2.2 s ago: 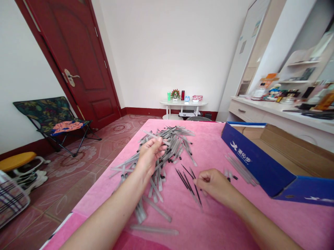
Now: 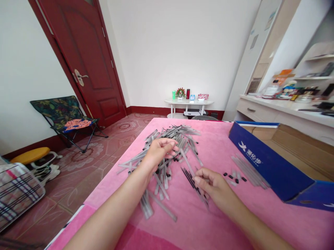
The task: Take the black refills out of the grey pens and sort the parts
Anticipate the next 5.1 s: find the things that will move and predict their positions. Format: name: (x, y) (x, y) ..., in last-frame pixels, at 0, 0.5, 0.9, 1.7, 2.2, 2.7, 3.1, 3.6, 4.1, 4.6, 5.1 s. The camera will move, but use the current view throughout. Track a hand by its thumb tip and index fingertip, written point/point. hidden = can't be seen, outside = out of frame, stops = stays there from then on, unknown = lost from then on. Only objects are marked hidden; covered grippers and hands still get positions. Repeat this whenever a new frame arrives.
grey pen barrel: (187, 162) (190, 163) (188, 159) (190, 159) (193, 160) (245, 162) hidden hidden hidden hidden hidden
grey pen barrel: (164, 207) (164, 207) (164, 207) (164, 207) (164, 207) (164, 207) (164, 207) (170, 197) (241, 164) hidden hidden
left hand: (177, 143)/(179, 144) (187, 152)/(189, 154) (189, 153)/(189, 153) (194, 158)/(196, 156) (198, 161)/(198, 154) (187, 153)/(186, 150) (170, 169)/(173, 170) (177, 154)/(178, 155) (175, 156)/(178, 156) (160, 174)/(169, 179) (175, 172)/(180, 175)
right hand: (194, 181)/(196, 187) (199, 171)/(195, 182) (200, 172)/(198, 185) (198, 174)/(198, 181) (202, 173)/(199, 173) (253, 164)/(251, 164) (208, 182)/(202, 182) (189, 201)/(186, 208) (249, 168)/(250, 170) (214, 173)/(211, 171) (202, 176)/(198, 175)

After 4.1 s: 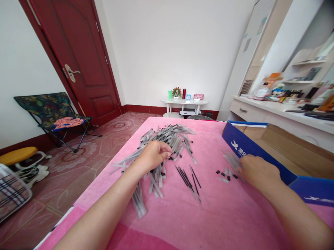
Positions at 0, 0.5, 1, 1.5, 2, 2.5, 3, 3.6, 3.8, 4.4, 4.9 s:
grey pen: hidden hidden (171, 172) (186, 165) (185, 170) (166, 147) (181, 157) (183, 153) stops
black pen end plug: hidden hidden hidden hidden hidden hidden (187, 176) (196, 168) hidden hidden hidden
left hand: (169, 155)/(172, 155) (154, 173)/(163, 178) (169, 171)/(175, 173) (188, 170)/(190, 172) (190, 172)/(185, 176) (176, 146)/(174, 156) (179, 149)/(184, 147) (185, 151)/(184, 148) (185, 152)/(183, 151) stops
right hand: (240, 166)/(241, 168) (208, 171)/(205, 169) (195, 174)/(191, 173) (197, 166)/(198, 176) (195, 171)/(202, 184) (226, 151)/(222, 149) (201, 165)/(200, 167) (197, 164)/(194, 176) (196, 166)/(198, 178) stops

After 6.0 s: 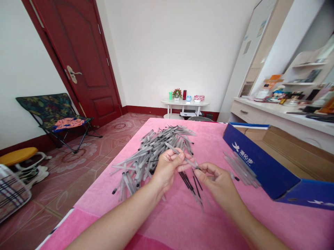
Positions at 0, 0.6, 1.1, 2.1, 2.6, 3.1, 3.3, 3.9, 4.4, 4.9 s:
grey pen: (182, 156) (182, 156) (182, 157) (182, 156) (155, 138) (153, 138) (176, 152) (236, 161) hidden hidden
black pen end plug: (197, 167) (198, 169) hidden hidden hidden hidden (214, 179) hidden hidden hidden
black refill: hidden hidden hidden hidden (191, 159) (196, 177) (198, 179) stops
left hand: (185, 154)/(183, 154) (185, 154)/(183, 153) (185, 155)/(182, 154) (188, 156)/(185, 154) (157, 137)/(158, 139) (156, 137)/(158, 138) (176, 148)/(180, 150) (190, 162)/(191, 158) (189, 163)/(191, 160) (184, 156)/(185, 153)
right hand: (197, 170)/(198, 175) (196, 170)/(197, 174) (198, 169)/(198, 180) (196, 172)/(195, 177) (209, 172)/(212, 178) (205, 184)/(211, 192) (198, 174)/(197, 173) (243, 163)/(246, 168) (244, 166)/(241, 166) (225, 168)/(221, 170)

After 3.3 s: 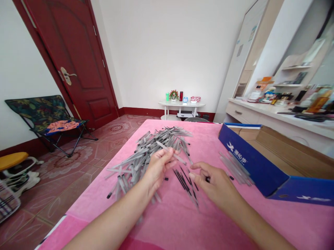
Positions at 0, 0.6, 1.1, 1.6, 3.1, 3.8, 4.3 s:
grey pen: (171, 153) (230, 160) hidden hidden hidden hidden hidden
grey pen barrel: hidden hidden hidden hidden (182, 163) (229, 163) hidden
left hand: (171, 149)/(174, 151) (185, 163)/(186, 159) (184, 164)/(186, 160) (178, 157)/(180, 154) (180, 158)/(180, 156) (156, 159)/(157, 156) (167, 169)/(166, 169)
right hand: (193, 175)/(192, 174) (236, 163)/(240, 167) (237, 165)/(235, 166) (219, 167)/(215, 169) (188, 174)/(186, 180) (236, 168)/(236, 169) (214, 166)/(215, 168)

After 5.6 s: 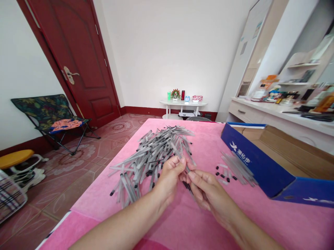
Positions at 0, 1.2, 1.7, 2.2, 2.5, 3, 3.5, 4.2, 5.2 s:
grey pen: (183, 163) (182, 155) (194, 165) (191, 166) (191, 166) (191, 166) (191, 168) (183, 168) (187, 175)
black pen end plug: hidden hidden (208, 162) (206, 164) (205, 165) (205, 165) (204, 167) (216, 156) hidden
left hand: (186, 158)/(190, 164) (187, 156)/(191, 160) (188, 171)/(185, 178) (185, 169)/(182, 178) (185, 169)/(181, 178) (182, 169)/(179, 177) (182, 170)/(180, 177) (187, 166)/(187, 178) (190, 170)/(194, 179)
right hand: (191, 173)/(188, 184) (221, 163)/(220, 160) (210, 155)/(211, 169) (206, 166)/(208, 168) (206, 163)/(209, 171) (206, 168)/(207, 166) (205, 166)/(206, 171) (216, 160)/(216, 160) (201, 166)/(198, 163)

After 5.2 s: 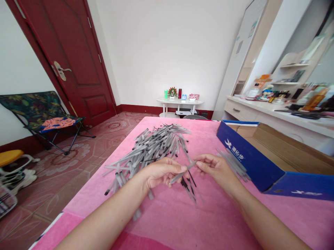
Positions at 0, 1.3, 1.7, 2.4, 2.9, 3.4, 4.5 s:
grey pen: (183, 172) (229, 158) hidden hidden hidden hidden hidden
grey pen: hidden hidden hidden hidden hidden (166, 151) (173, 150)
left hand: (186, 167)/(189, 176) (183, 165)/(176, 173) (189, 171)/(182, 177) (190, 167)/(187, 174) (187, 164)/(185, 171) (171, 150)/(171, 154) (176, 152)/(176, 145)
right hand: (197, 163)/(194, 160) (234, 161)/(235, 163) (193, 172)/(190, 168) (235, 158)/(233, 153) (245, 170)/(242, 169) (219, 177)/(215, 177) (186, 165)/(187, 171)

